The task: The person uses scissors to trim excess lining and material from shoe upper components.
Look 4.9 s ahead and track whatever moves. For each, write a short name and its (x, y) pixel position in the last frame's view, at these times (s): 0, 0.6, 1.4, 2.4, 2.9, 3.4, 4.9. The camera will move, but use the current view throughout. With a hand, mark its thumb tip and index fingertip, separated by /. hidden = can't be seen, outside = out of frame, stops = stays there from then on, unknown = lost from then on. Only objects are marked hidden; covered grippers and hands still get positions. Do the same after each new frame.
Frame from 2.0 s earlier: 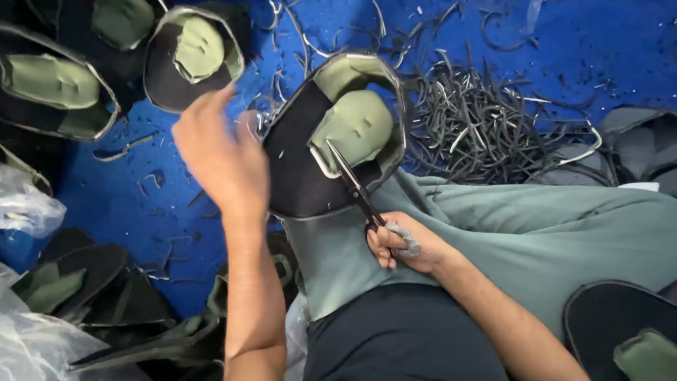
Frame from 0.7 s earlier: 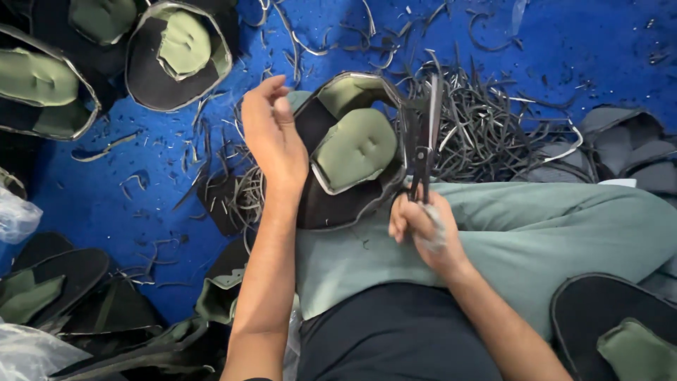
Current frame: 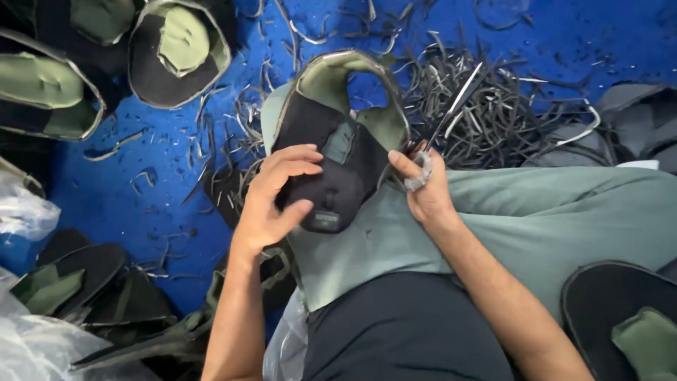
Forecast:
black-handled scissors: (434, 135) (441, 129) (448, 160) (460, 137) (437, 134) (408, 166) (385, 206)
black and green shoe upper: (338, 143) (341, 136) (341, 135) (343, 139) (312, 139) (315, 134) (328, 119)
left hand: (306, 206)/(318, 178) (302, 199)/(293, 154) (303, 182)/(301, 185) (365, 213)/(352, 158) (271, 164)/(258, 144) (289, 187)/(276, 152) (328, 158)/(323, 150)
right hand: (393, 156)/(401, 147) (396, 156)/(408, 147) (418, 214)/(428, 210) (398, 184)/(411, 167) (405, 183)/(403, 183) (387, 210)/(396, 206) (435, 235)/(400, 246)

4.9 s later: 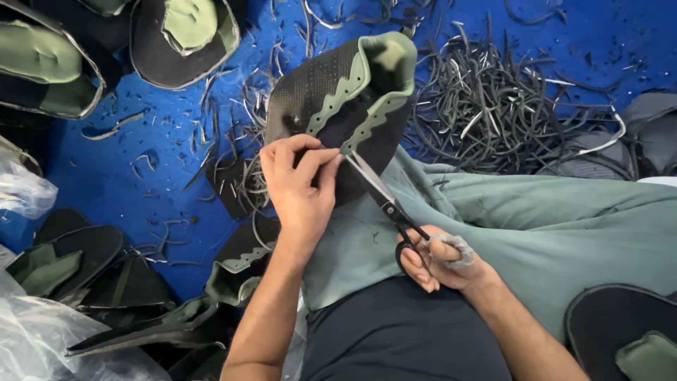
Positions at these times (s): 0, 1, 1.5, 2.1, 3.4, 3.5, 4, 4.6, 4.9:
black-handled scissors: (390, 210) (373, 201) (360, 192) (359, 203) (364, 210) (358, 205) (361, 206) (395, 178) (496, 169)
black and green shoe upper: (338, 119) (339, 119) (338, 119) (332, 122) (331, 131) (331, 131) (331, 131) (313, 129) (440, 146)
left hand: (335, 158)/(332, 151) (306, 143)/(301, 137) (292, 141)/(289, 142) (353, 138)/(340, 120) (232, 127)/(230, 127) (235, 137)/(221, 128) (254, 121)/(245, 118) (284, 186)/(275, 173) (438, 288)/(450, 216)
right hand: (441, 243)/(404, 251) (428, 233)/(403, 253) (403, 225)/(395, 243) (391, 238)/(390, 253) (389, 247)/(395, 261) (393, 247)/(391, 256) (382, 257)/(388, 258) (378, 225)/(398, 208) (489, 204)/(452, 181)

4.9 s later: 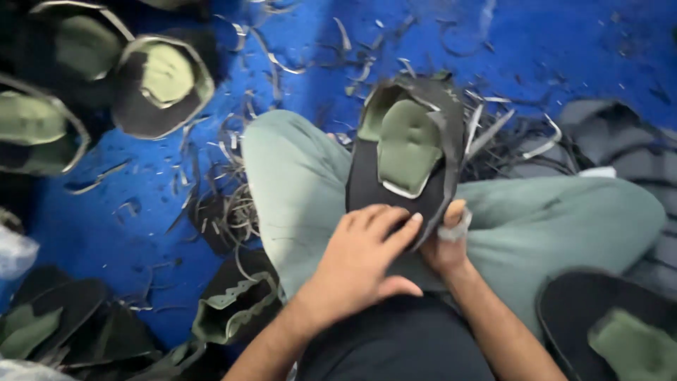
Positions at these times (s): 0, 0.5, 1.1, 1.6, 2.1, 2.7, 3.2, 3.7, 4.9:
black-handled scissors: (461, 175) (449, 178) (409, 209) (417, 186) (411, 182) hidden hidden (400, 202) (364, 204)
black and green shoe upper: (162, 85) (162, 85) (162, 85) (162, 85) (92, 62) outside outside hidden hidden
left hand: (415, 290)/(419, 220) (379, 136)/(382, 88) (499, 167)/(521, 128) (211, 120)/(151, 94) (166, 47)/(146, 34) (499, 27)/outside outside unknown
right hand: (459, 207)/(424, 189) (432, 191)/(417, 183) (425, 194)/(408, 195) (425, 193)/(410, 205) (421, 188)/(409, 200) (428, 178)/(411, 174) (449, 168)/(430, 154) (433, 245)/(385, 241) (372, 251)/(375, 250)

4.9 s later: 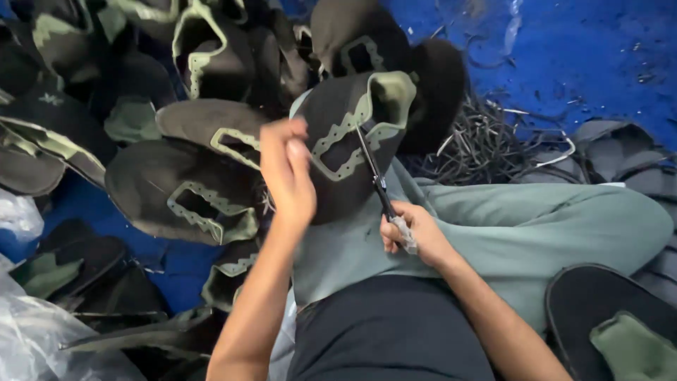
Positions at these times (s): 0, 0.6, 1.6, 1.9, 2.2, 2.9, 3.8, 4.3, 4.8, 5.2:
black-handled scissors: (380, 185) (382, 229) (411, 245) (390, 233) (385, 224) (379, 216) (389, 195) (395, 193) (373, 192) (372, 196)
black and green shoe upper: (351, 143) (332, 139) (337, 139) (335, 142) (337, 141) (339, 143) (343, 136) (339, 137) stops
left hand: (301, 139)/(301, 124) (309, 191)/(302, 189) (312, 177)/(308, 163) (315, 171)/(304, 160) (312, 161)/(305, 163) (265, 166)/(252, 162) (329, 128)/(326, 125) (306, 126)/(304, 128) (253, 161)/(255, 154) (293, 130)/(271, 103)
right hand: (384, 228)/(387, 231) (439, 256)/(414, 275) (459, 260)/(419, 274) (449, 251)/(418, 272) (440, 246)/(411, 269) (425, 243)/(407, 258) (438, 223)/(408, 245) (433, 219)/(410, 239) (415, 225)/(393, 240) (414, 227)/(392, 242)

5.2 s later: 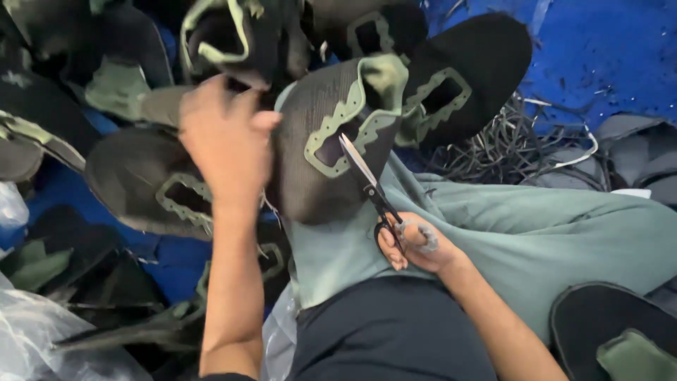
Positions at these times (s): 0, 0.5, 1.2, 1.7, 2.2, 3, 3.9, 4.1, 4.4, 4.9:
black-handled scissors: (374, 194) (378, 202) (401, 216) (367, 222) (354, 203) (343, 194) (362, 204) (355, 196) (349, 187) (360, 194)
black and green shoe upper: (336, 138) (334, 138) (326, 132) (332, 131) (331, 128) (333, 132) (345, 146) (346, 147) (340, 152) (342, 145)
left hand: (290, 124)/(265, 92) (312, 166)/(281, 137) (329, 214)/(320, 189) (312, 165)/(310, 157) (302, 160)/(297, 158) (288, 162)/(287, 159) (275, 107)/(270, 108) (274, 112)/(267, 119) (262, 121)/(259, 130) (254, 171)/(242, 157)
right hand: (419, 232)/(393, 242) (391, 254)/(383, 246) (421, 281)/(403, 267) (415, 262)/(394, 272) (401, 237)/(389, 257) (387, 225)/(379, 244) (408, 241)/(387, 254) (411, 229)/(378, 246) (385, 215)/(370, 231) (390, 239)/(386, 248)

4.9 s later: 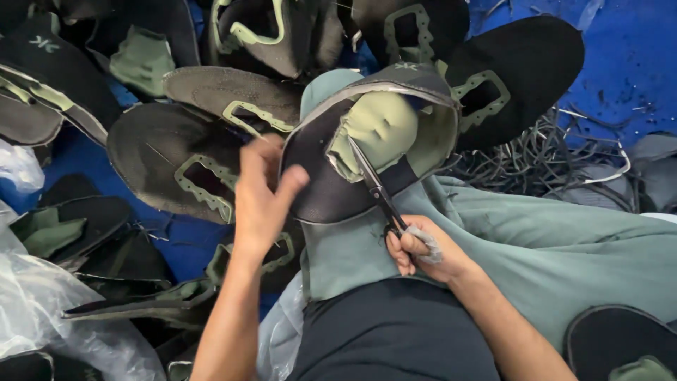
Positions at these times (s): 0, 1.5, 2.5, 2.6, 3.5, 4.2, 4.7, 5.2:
black-handled scissors: (379, 194) (386, 216) (481, 191) (481, 192) (446, 196) (515, 172) (520, 174) (438, 168)
black and green shoe upper: (368, 143) (368, 136) (345, 135) (336, 141) (340, 134) hidden hidden hidden
black and green shoe upper: (410, 30) (410, 30) (410, 30) (410, 30) (410, 30) (410, 30) (434, 10) outside
left hand: (276, 162)/(265, 147) (308, 179)/(295, 160) (276, 141)/(280, 134) (277, 138)/(282, 132) (343, 192)/(386, 149) (610, 55)/(643, 38) (469, 97)/(495, 68) (334, 40)/(317, 27)
right hand: (407, 242)/(400, 250) (390, 263)/(423, 250) (452, 226)/(450, 232) (450, 226)/(449, 232) (427, 230)/(470, 212) (474, 188)/(472, 198) (486, 191)/(477, 200) (469, 210)/(415, 219)

